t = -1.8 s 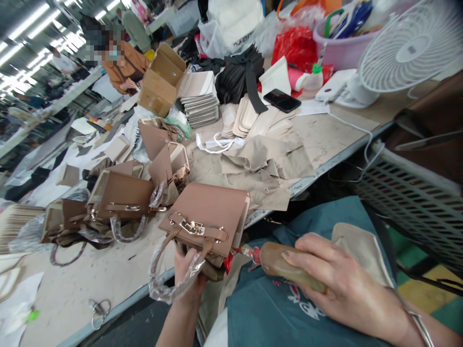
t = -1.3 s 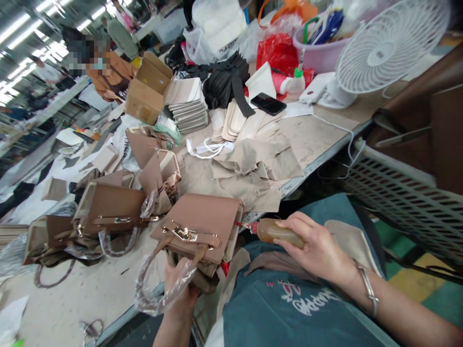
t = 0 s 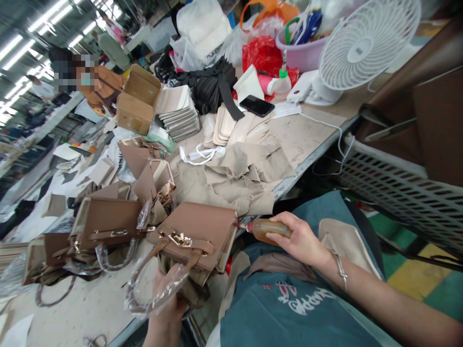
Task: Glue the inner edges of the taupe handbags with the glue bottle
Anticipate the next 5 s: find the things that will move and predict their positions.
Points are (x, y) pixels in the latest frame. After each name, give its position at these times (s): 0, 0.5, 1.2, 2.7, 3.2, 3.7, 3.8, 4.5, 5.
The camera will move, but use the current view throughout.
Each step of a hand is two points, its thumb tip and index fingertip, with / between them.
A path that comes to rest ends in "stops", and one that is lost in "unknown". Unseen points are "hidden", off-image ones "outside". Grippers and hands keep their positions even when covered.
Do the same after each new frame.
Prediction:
taupe handbag with wrapped handles: (193, 238) (197, 225) (203, 206) (208, 200) (212, 197) (218, 193) (218, 193) (217, 195) (215, 196)
amber glue bottle with red nozzle: (268, 230) (263, 234) (267, 237) (270, 218) (270, 220) (270, 217) (270, 214) stops
right hand: (271, 233)/(270, 225) (274, 239)/(264, 235) (275, 249)/(266, 242) (279, 227)/(274, 220) (279, 225)/(272, 217) (283, 223)/(270, 221) (284, 223)/(269, 221) (284, 220)/(274, 215) (276, 218)/(272, 211)

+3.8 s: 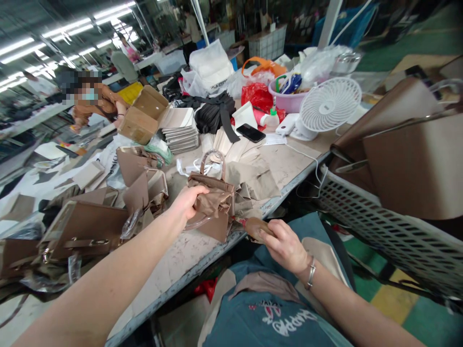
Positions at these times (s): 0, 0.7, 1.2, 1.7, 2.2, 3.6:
amber glue bottle with red nozzle: (258, 229) (258, 227) (257, 227) (255, 232) (260, 216) (258, 223)
left hand: (210, 192)/(206, 188) (206, 195)/(202, 192) (201, 199)/(199, 195) (202, 197)/(201, 193) (204, 195)/(202, 191) (210, 193)/(209, 187)
right hand: (270, 239)/(256, 236) (269, 236)/(261, 230) (263, 234)/(259, 226) (266, 239)/(256, 235) (271, 226)/(260, 222) (269, 229)/(261, 229)

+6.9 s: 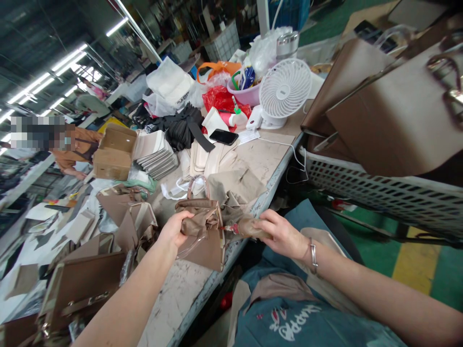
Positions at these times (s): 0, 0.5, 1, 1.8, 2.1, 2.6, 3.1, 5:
taupe handbag with wrapped handles: (203, 233) (200, 238) (138, 247) (195, 244) (195, 246) (192, 255) (197, 257) (200, 266)
amber glue bottle with red nozzle: (251, 228) (256, 248) (280, 212) (263, 160) stops
left hand: (194, 217)/(196, 212) (191, 221)/(190, 217) (134, 257)/(127, 243) (192, 287)/(202, 263) (199, 286)/(206, 263) (219, 285)/(214, 259) (202, 313)/(207, 310) unknown
right hand: (260, 231)/(253, 228) (260, 251)/(258, 240) (286, 217)/(278, 214) (258, 171)/(271, 156) (235, 246)/(236, 213) (204, 277)/(210, 266) (210, 269)/(215, 252) (232, 296)/(226, 290)

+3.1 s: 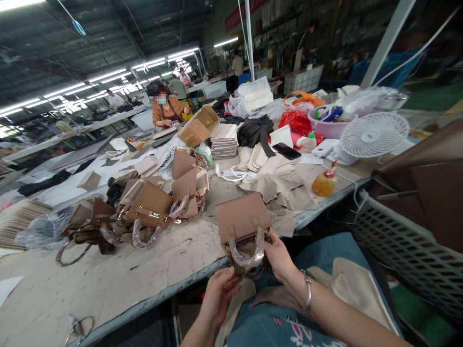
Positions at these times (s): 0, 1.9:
right hand: (257, 235)/(258, 229) (267, 264)/(260, 260)

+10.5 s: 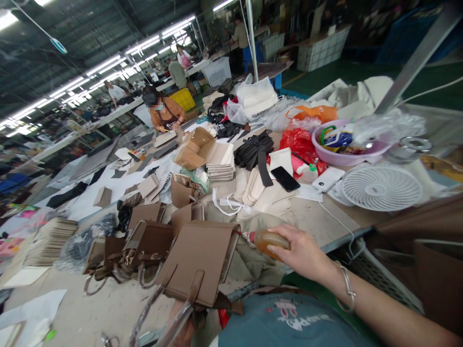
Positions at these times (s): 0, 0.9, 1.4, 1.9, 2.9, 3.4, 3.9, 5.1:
taupe handbag with wrapped handles: hidden (197, 280) (200, 292) (201, 294) (198, 304) (204, 291) (192, 316) (198, 310)
amber glue bottle with red nozzle: (271, 242) (268, 281) (261, 287) (259, 289) (246, 310) (249, 305) (241, 315) (248, 323)
right hand: (273, 246)/(266, 236) (269, 280)/(264, 273) (262, 286)/(256, 280) (259, 290)/(256, 283) (251, 317)/(244, 307) (258, 318)/(249, 305) (251, 326)/(241, 313) (256, 333)/(245, 318)

